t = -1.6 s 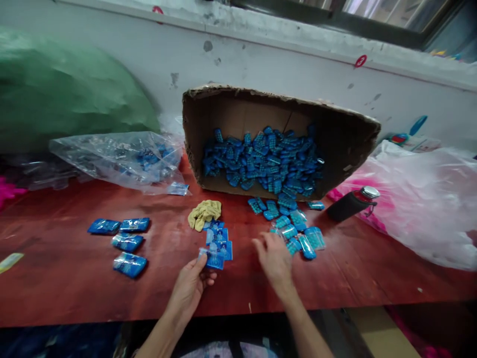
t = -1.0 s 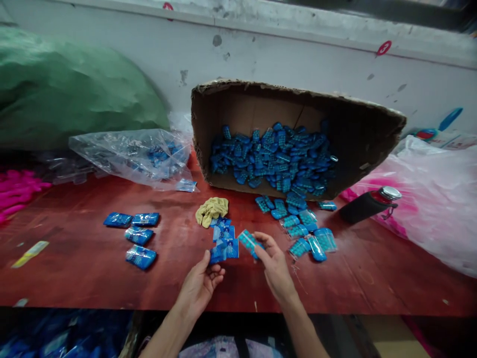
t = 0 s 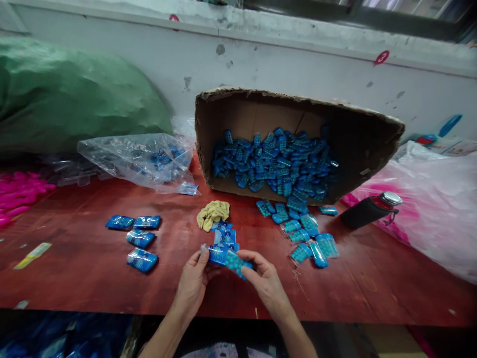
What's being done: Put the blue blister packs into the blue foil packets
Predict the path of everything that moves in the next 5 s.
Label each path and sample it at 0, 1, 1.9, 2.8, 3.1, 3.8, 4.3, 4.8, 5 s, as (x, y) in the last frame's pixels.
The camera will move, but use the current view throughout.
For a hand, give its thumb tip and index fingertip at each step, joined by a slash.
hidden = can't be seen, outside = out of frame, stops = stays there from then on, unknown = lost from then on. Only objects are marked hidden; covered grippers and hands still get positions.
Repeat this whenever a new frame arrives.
blue foil packet: (217, 255) (225, 267) (226, 264) (162, 227) stops
left hand: (212, 250)/(213, 252) (223, 265)/(231, 258) (227, 264)/(233, 263) (166, 245)/(180, 240) (205, 252)/(206, 249) (212, 222)/(205, 209) (214, 215)/(215, 205) (214, 253)/(207, 242) (222, 252)/(220, 250)
right hand: (242, 267)/(238, 254) (228, 294)/(228, 249) (235, 272)/(235, 252) (233, 257)/(232, 239) (231, 251)/(229, 249) (228, 245)/(228, 231) (228, 215)/(223, 212) (235, 245)/(231, 245) (232, 251)/(226, 249)

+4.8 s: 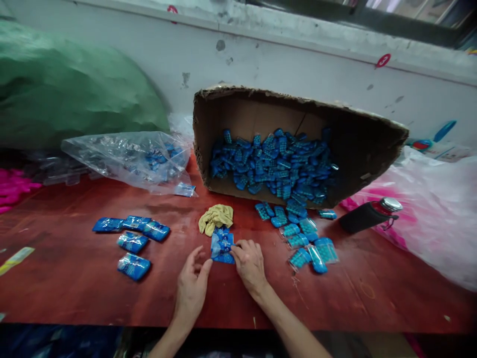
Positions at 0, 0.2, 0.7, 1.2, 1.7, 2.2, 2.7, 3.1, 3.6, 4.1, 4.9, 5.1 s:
blue foil packet: (222, 254) (214, 258) (216, 263) (220, 260) (229, 265) (225, 271) (222, 266) (224, 271) (217, 270) (214, 263) stops
blue blister pack: hidden hidden hidden hidden hidden hidden (261, 259) (261, 259) (250, 267) (239, 268) (238, 276) (237, 274)
left hand: (211, 259)/(203, 247) (220, 259)/(217, 255) (221, 256)/(219, 263) (229, 260)/(225, 258) (235, 265)/(230, 263) (224, 271)/(223, 272) (220, 265)/(222, 269) (224, 270)/(227, 275) (214, 268)/(215, 276) (213, 263)/(214, 269) (214, 263)/(215, 258) (217, 260)/(219, 259)
right hand: (233, 250)/(229, 249) (231, 257)/(224, 255) (226, 256)/(224, 266) (231, 256)/(227, 261) (242, 257)/(240, 271) (303, 242)/(310, 236) (238, 269)/(238, 252) (234, 265)/(229, 252) (253, 269)/(246, 255) (240, 265)/(238, 256) (236, 270)/(232, 262) (231, 273)/(232, 267)

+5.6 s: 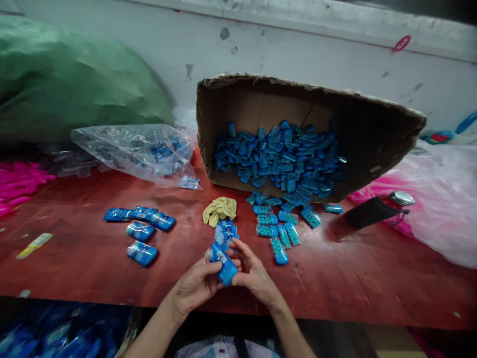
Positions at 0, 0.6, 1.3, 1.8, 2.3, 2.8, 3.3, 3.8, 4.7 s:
blue foil packet: (223, 264) (226, 263) (220, 259) (220, 259) (219, 264) (220, 258) (217, 262) (221, 263) (166, 242)
left hand: (222, 263)/(229, 252) (227, 262)/(234, 258) (226, 258)/(235, 259) (217, 255)/(221, 253) (219, 259)/(222, 260) (221, 258)/(225, 258) (210, 249)/(212, 252) (218, 259)/(223, 257) (167, 245)/(153, 233)
right hand: (229, 283)/(232, 241) (232, 276)/(230, 247) (230, 266)/(226, 251) (225, 271)/(225, 254) (227, 271)/(223, 254) (229, 267)/(228, 251) (222, 273)/(224, 259) (221, 282)/(225, 254) (236, 253)/(233, 241)

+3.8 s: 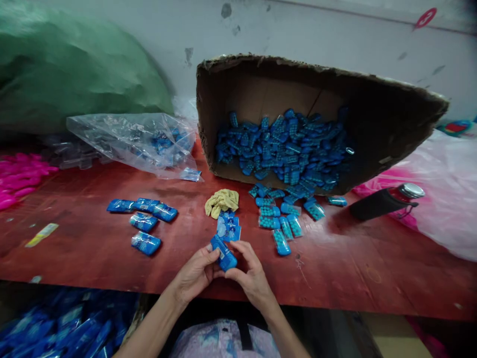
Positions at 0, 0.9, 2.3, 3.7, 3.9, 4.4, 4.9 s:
blue foil packet: (224, 254) (167, 234) stops
blue foil packet: hidden (229, 235) (227, 242) (224, 245) stops
blue blister pack: (281, 242) (281, 242) (281, 242) (241, 251) (239, 250) (238, 259) (237, 254)
left hand: (221, 249)/(226, 248) (170, 235)/(157, 224) (231, 238)/(231, 244) (220, 239)/(224, 247) (220, 239)/(224, 245) (226, 240)/(228, 243) (227, 244)/(232, 241)
right hand: (224, 271)/(228, 245) (239, 244)/(236, 232) (236, 236)/(236, 249) (244, 260)/(235, 245) (244, 261)/(233, 251) (236, 262)/(229, 248) (237, 263)/(239, 241)

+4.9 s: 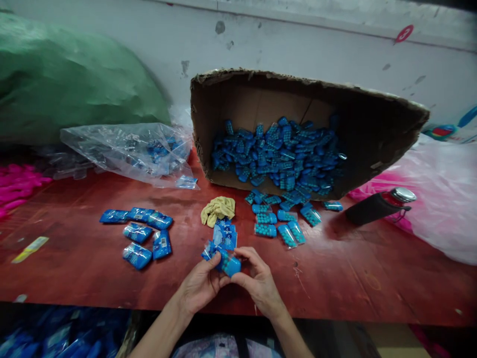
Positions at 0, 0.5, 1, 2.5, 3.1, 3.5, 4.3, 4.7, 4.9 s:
blue foil packet: (218, 258) (219, 254) (227, 265) (167, 229) stops
left hand: (222, 254)/(228, 250) (223, 252)/(226, 252) (229, 264)/(239, 258) (218, 209)/(216, 198) (217, 208)/(215, 202) (215, 213)/(217, 205) (216, 229)/(219, 217) (213, 248)/(211, 230) (216, 255)/(208, 239)
right hand: (232, 274)/(234, 251) (230, 271)/(231, 261) (230, 298)/(229, 250) (227, 212)/(224, 203) (228, 224)/(221, 221) (230, 228)/(225, 222) (233, 240)/(229, 231) (233, 250)/(228, 251) (234, 250)/(227, 247)

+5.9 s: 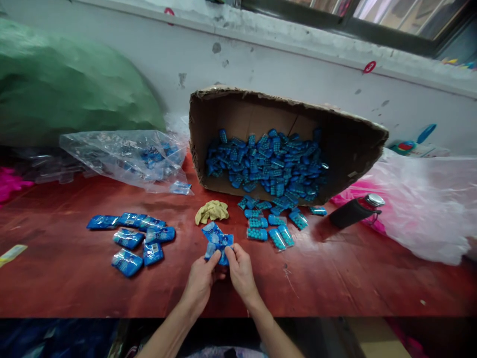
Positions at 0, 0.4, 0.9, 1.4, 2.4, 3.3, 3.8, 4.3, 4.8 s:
blue blister pack: (257, 234) (255, 232) (247, 244) (250, 245) (244, 243) (236, 258) (233, 260) (233, 259) (233, 257)
left hand: (222, 251)/(224, 256) (213, 252)/(215, 260) (213, 252)/(215, 260) (216, 256)/(216, 261) (208, 253)/(211, 261) (206, 250)/(207, 254) (205, 248)/(203, 252) (205, 247)/(203, 251) (205, 246)/(205, 248)
right hand: (228, 247)/(227, 260) (253, 240)/(251, 235) (245, 245)/(247, 233) (223, 252)/(227, 240) (245, 248)/(246, 239) (235, 266)/(234, 252) (234, 269)/(231, 253) (233, 266)/(232, 252) (232, 264)/(232, 250)

